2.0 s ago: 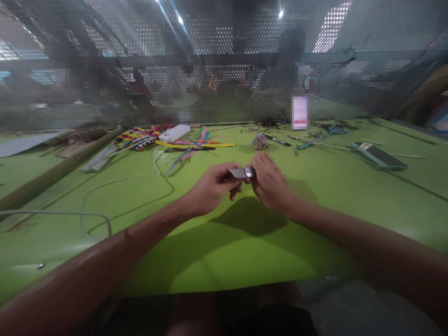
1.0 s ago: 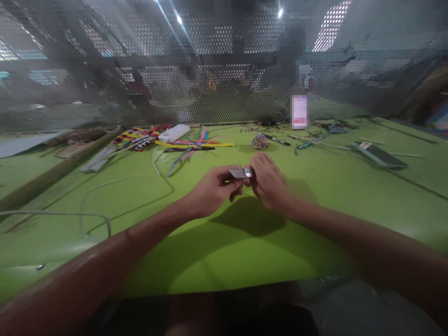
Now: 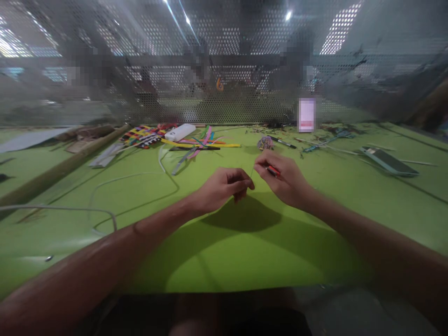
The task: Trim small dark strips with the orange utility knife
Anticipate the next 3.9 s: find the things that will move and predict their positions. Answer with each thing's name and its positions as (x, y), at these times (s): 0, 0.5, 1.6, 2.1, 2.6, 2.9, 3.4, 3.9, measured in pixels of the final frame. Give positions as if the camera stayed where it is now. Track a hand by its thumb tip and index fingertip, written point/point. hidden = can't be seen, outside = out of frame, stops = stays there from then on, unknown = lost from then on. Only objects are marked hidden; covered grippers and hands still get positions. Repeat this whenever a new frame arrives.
orange-handled utility knife: (273, 171) (310, 127) (331, 167) (298, 161) (273, 156) (260, 153) (274, 145) (273, 149)
thin dark strip: (252, 182) (255, 196) (243, 178) (245, 182) (249, 182) (244, 172) (256, 162) (259, 165)
left hand: (256, 183)/(252, 189) (255, 194)/(253, 200) (244, 179)/(241, 181) (244, 182)/(243, 184) (250, 180)/(248, 179) (246, 174)/(244, 175) (245, 183)/(244, 185) (241, 172)/(240, 170)
right hand: (258, 167)/(261, 173) (306, 129)/(312, 134) (298, 178)/(299, 179) unknown

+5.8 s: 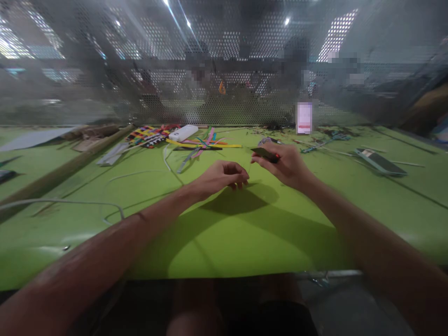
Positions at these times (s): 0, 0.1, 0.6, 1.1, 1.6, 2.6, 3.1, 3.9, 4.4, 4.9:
orange-handled utility knife: (268, 156) (271, 154) (261, 171) (253, 176) stops
thin dark strip: (249, 173) (247, 175) (245, 169) (244, 186) (245, 184) (247, 185) (250, 185) stops
left hand: (252, 180)/(247, 181) (251, 179)/(245, 180) (249, 168)/(242, 172) (259, 180)/(250, 180) (255, 178)/(249, 178) (257, 180)/(251, 180) (258, 180)/(249, 182) (256, 181)/(250, 182) (259, 184)/(251, 183) (261, 182)/(250, 183)
right hand: (253, 160)/(252, 157) (256, 157)/(250, 147) (254, 167)/(267, 172) (248, 175)/(255, 182) (246, 176)/(256, 182) (250, 176)/(257, 183) (250, 175)/(258, 181) (250, 175)/(257, 183) (250, 175)/(254, 183) (251, 175)/(252, 184)

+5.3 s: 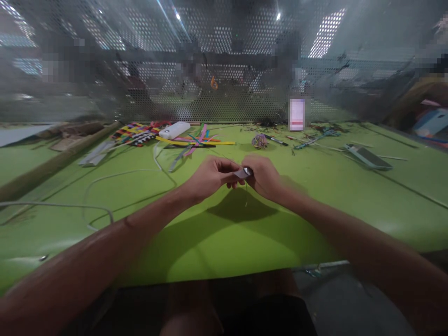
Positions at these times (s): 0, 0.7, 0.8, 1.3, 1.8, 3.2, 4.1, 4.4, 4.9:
thin dark strip: (245, 185) (247, 187) (247, 187) (248, 189) (248, 190) (248, 191) (249, 194) stops
left hand: (255, 178)/(244, 181) (254, 180)/(245, 182) (254, 180)/(245, 182) (254, 180)/(245, 181) (256, 184)/(245, 182) (257, 188)/(244, 187) (257, 191)/(245, 192) (256, 193)/(246, 193) (259, 198)/(248, 196)

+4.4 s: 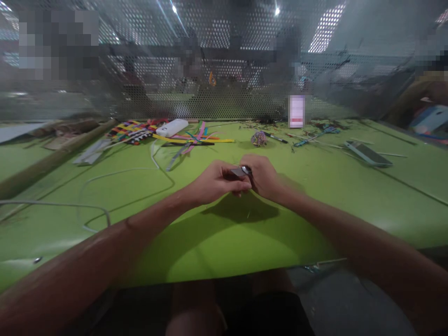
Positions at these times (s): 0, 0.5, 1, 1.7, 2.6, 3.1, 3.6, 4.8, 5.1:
thin dark strip: (250, 193) (250, 193) (251, 194) (252, 195) (254, 197) (254, 200) (255, 202) (256, 209) (257, 210)
left hand: (257, 191)/(246, 191) (259, 196)/(248, 194) (255, 198)/(251, 196) (254, 199)/(251, 200) (253, 201)/(250, 204) (254, 203)/(252, 206) (255, 205)/(253, 208) (254, 211)/(255, 216) (254, 212)/(256, 217)
right hand: (238, 173)/(246, 183) (239, 174)/(249, 181) (240, 174)/(249, 180) (240, 170)/(250, 178) (240, 170)/(250, 177) (239, 170)/(249, 177) (241, 171)/(251, 176) (247, 169)/(251, 174) (246, 171)/(251, 174)

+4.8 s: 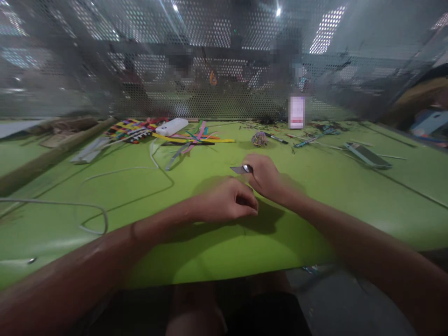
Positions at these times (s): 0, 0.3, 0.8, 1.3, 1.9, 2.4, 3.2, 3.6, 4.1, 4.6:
orange-handled utility knife: (245, 169) (245, 169) (245, 169) (246, 169) (250, 162) (272, 144) (256, 169) (261, 170) stops
thin dark strip: (256, 210) (257, 212) (257, 214) (256, 215) (258, 216) (218, 182) (211, 183) (202, 176) (200, 173) (205, 172)
left hand: (254, 212)/(255, 217) (254, 214)/(255, 218) (255, 216)/(256, 221) (255, 218)/(256, 222) (259, 220)/(257, 223) (227, 178)/(223, 179) (223, 176)/(220, 180) (215, 168)/(211, 169) (211, 165)/(208, 165) (213, 169)/(209, 170)
right hand: (247, 170)/(252, 175) (246, 171)/(251, 175) (247, 170)/(253, 174) (245, 168)/(253, 174) (246, 163)/(256, 169) (265, 150)/(274, 154) (238, 173)/(237, 172) (253, 165)/(254, 166) (261, 158)/(264, 159) (267, 145)/(270, 144)

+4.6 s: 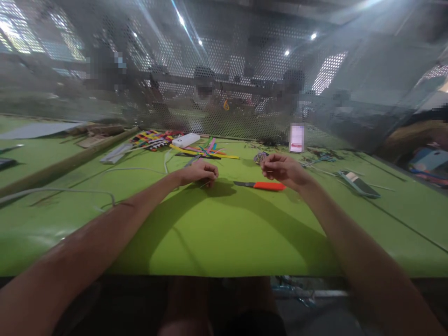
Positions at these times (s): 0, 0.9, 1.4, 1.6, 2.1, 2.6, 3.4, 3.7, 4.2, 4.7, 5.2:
thin dark strip: (209, 183) (210, 183) (211, 183) (212, 182) (215, 179) (216, 179) (218, 186) (218, 181) stops
right hand: (266, 166)/(268, 165) (275, 155)/(279, 155) (267, 148)/(264, 149) (266, 150)/(264, 149) (250, 146)/(248, 146) (236, 170)/(236, 176) (242, 165)/(240, 170) (243, 165)/(242, 169) (245, 163)/(243, 166) (248, 159)/(246, 162) (249, 154)/(247, 156)

